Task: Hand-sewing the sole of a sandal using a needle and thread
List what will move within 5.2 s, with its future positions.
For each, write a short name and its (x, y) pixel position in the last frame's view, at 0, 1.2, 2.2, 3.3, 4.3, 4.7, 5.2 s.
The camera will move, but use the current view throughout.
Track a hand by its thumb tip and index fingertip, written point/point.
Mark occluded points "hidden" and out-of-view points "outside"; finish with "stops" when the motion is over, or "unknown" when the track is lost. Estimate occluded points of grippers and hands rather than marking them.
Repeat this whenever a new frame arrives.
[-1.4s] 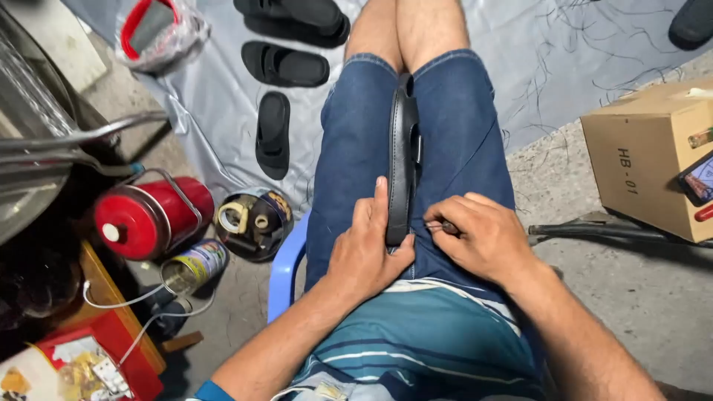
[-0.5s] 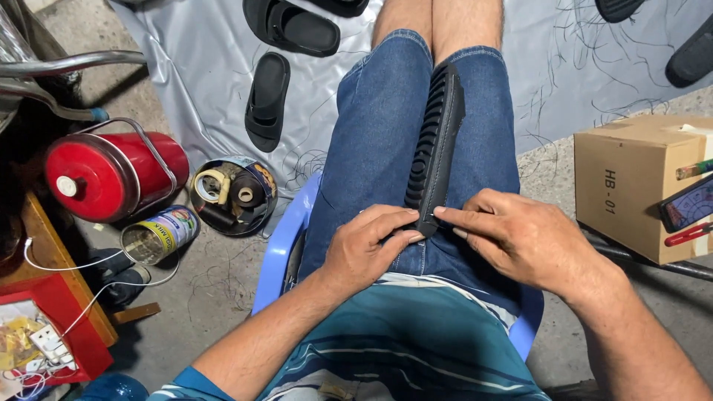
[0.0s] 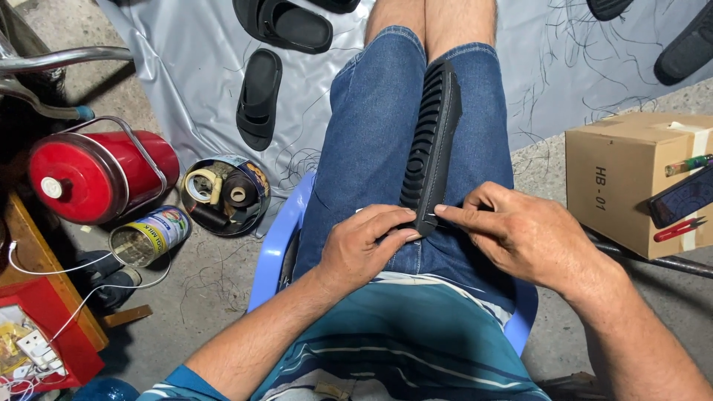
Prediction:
sewing awl needle: (446, 218) (446, 220) (445, 220) (438, 215) (446, 222) (451, 227) (477, 233)
left hand: (415, 235)/(413, 214) (414, 236)/(418, 218) (416, 237)/(418, 220) (419, 234)/(422, 217) (411, 221)/(413, 195) (398, 222)/(444, 199) (440, 232)/(450, 213)
right hand: (472, 229)/(439, 208) (472, 231)/(438, 208) (472, 236)/(438, 209) (444, 216)/(434, 210) (452, 231)/(440, 216) (477, 258)/(444, 215) (501, 254)/(469, 216)

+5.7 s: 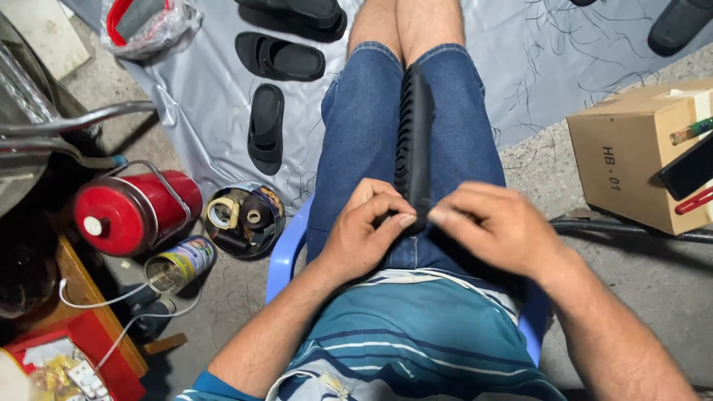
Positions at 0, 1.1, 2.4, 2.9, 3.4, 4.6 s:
sewing awl needle: (443, 219) (451, 215) (449, 194) (439, 193) (450, 206) (430, 200)
left hand: (410, 218)/(412, 211) (403, 229)/(411, 225) (393, 269)/(406, 280) (404, 219)/(406, 193) (356, 204)/(375, 204) (409, 224)/(401, 202)
right hand: (438, 217)/(432, 220) (448, 227)/(438, 208) (431, 188)/(426, 184) (425, 187)/(421, 185) (436, 212)/(432, 198) (456, 207)/(420, 193)

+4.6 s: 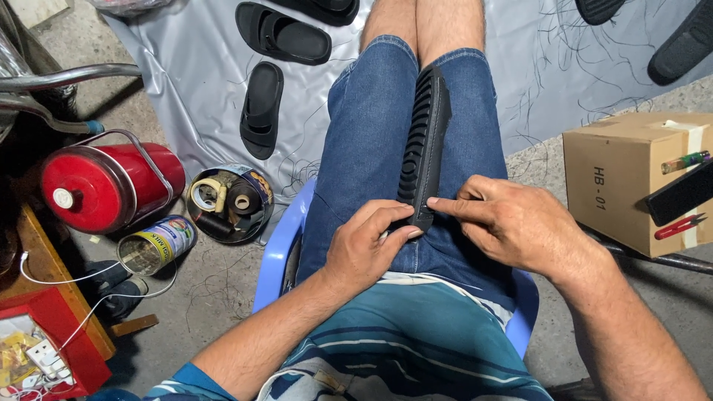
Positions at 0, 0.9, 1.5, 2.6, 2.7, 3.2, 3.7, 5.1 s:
sewing awl needle: (439, 211) (435, 208) (439, 212) (473, 198) (470, 199) (459, 207) (649, 157) (469, 200)
left hand: (416, 233)/(410, 211) (415, 229)/(421, 212) (402, 204)/(411, 196) (435, 212)/(441, 200) (434, 208)/(439, 205) (422, 224)/(427, 218) (415, 232)/(421, 227) (395, 213)/(405, 195)
right hand: (465, 219)/(429, 201) (436, 212)/(430, 202) (446, 224)/(430, 200) (504, 222)/(468, 186) (499, 222)/(465, 189) (453, 207)/(456, 212) (680, 127)/(658, 146) (444, 200)/(441, 190)

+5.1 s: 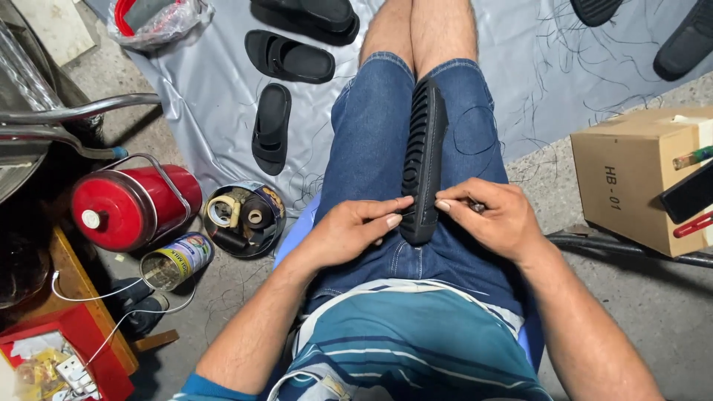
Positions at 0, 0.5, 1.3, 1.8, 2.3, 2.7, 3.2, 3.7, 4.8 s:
sewing awl needle: (467, 204) (441, 211) (439, 210) (436, 207) (441, 212) (440, 210) (487, 202) (469, 206) (462, 197)
left hand: (396, 220)/(405, 202) (407, 229)/(405, 202) (419, 232)/(416, 211) (426, 232)/(426, 213) (417, 226)/(427, 225) (410, 219)/(434, 191) (439, 227)/(445, 187) (423, 218)/(427, 211) (403, 290)/(418, 302)
right hand: (443, 206)/(438, 196) (469, 222)/(435, 206) (458, 221)/(432, 200) (443, 210)/(437, 204) (451, 219)/(437, 203) (451, 218)/(437, 202) (517, 224)/(479, 191) (454, 207)/(452, 209) (444, 191)/(440, 188)

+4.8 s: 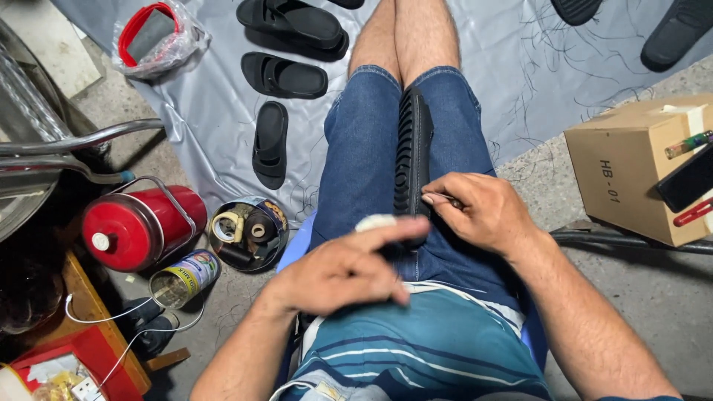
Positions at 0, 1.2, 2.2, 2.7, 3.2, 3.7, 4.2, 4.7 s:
black sandal with ribbed sole: (413, 167) (406, 204) (397, 218) (402, 202) (392, 207) (395, 199) (394, 199) (390, 195)
sewing awl needle: (448, 199) (449, 261) (444, 258) (465, 273) (429, 253) (423, 253) stops
left hand: (390, 290)/(405, 302) (403, 291)/(394, 242) (394, 288)/(386, 235) (395, 284)/(394, 241) (378, 281)/(375, 256) (401, 281)/(386, 254) (397, 280)/(389, 259) (399, 278)/(394, 263)
right hand: (430, 194)/(426, 192) (419, 256)/(423, 248) (417, 254)/(418, 254) (440, 280)/(441, 282) (452, 278)/(416, 245) (449, 264)/(413, 246) (447, 266)/(414, 245) (439, 259)/(411, 244)

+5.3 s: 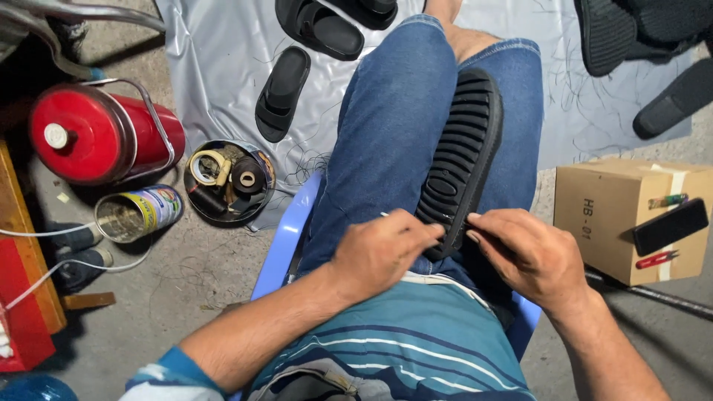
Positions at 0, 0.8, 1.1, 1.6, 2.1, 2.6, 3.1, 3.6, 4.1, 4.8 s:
sewing awl needle: (470, 226) (469, 224) (514, 220) (499, 231) (471, 240) (615, 236) (498, 217) (502, 227) (470, 219) (469, 217)
left hand: (430, 243)/(443, 229) (430, 229)/(473, 200) (424, 226)/(470, 206) (464, 225)/(466, 224) (450, 246)/(451, 241) (425, 226)/(439, 195) (444, 285)/(470, 265) (413, 224)/(433, 204) (447, 240)/(449, 205) (447, 236)/(444, 215)
right hand: (473, 236)/(472, 218) (477, 239)/(461, 220) (539, 256)/(510, 210) (514, 253)/(495, 209) (465, 245)/(467, 238) (573, 204)/(601, 179) (474, 207)/(472, 198) (482, 225)/(481, 210) (497, 233)/(464, 210) (500, 232)/(462, 209)

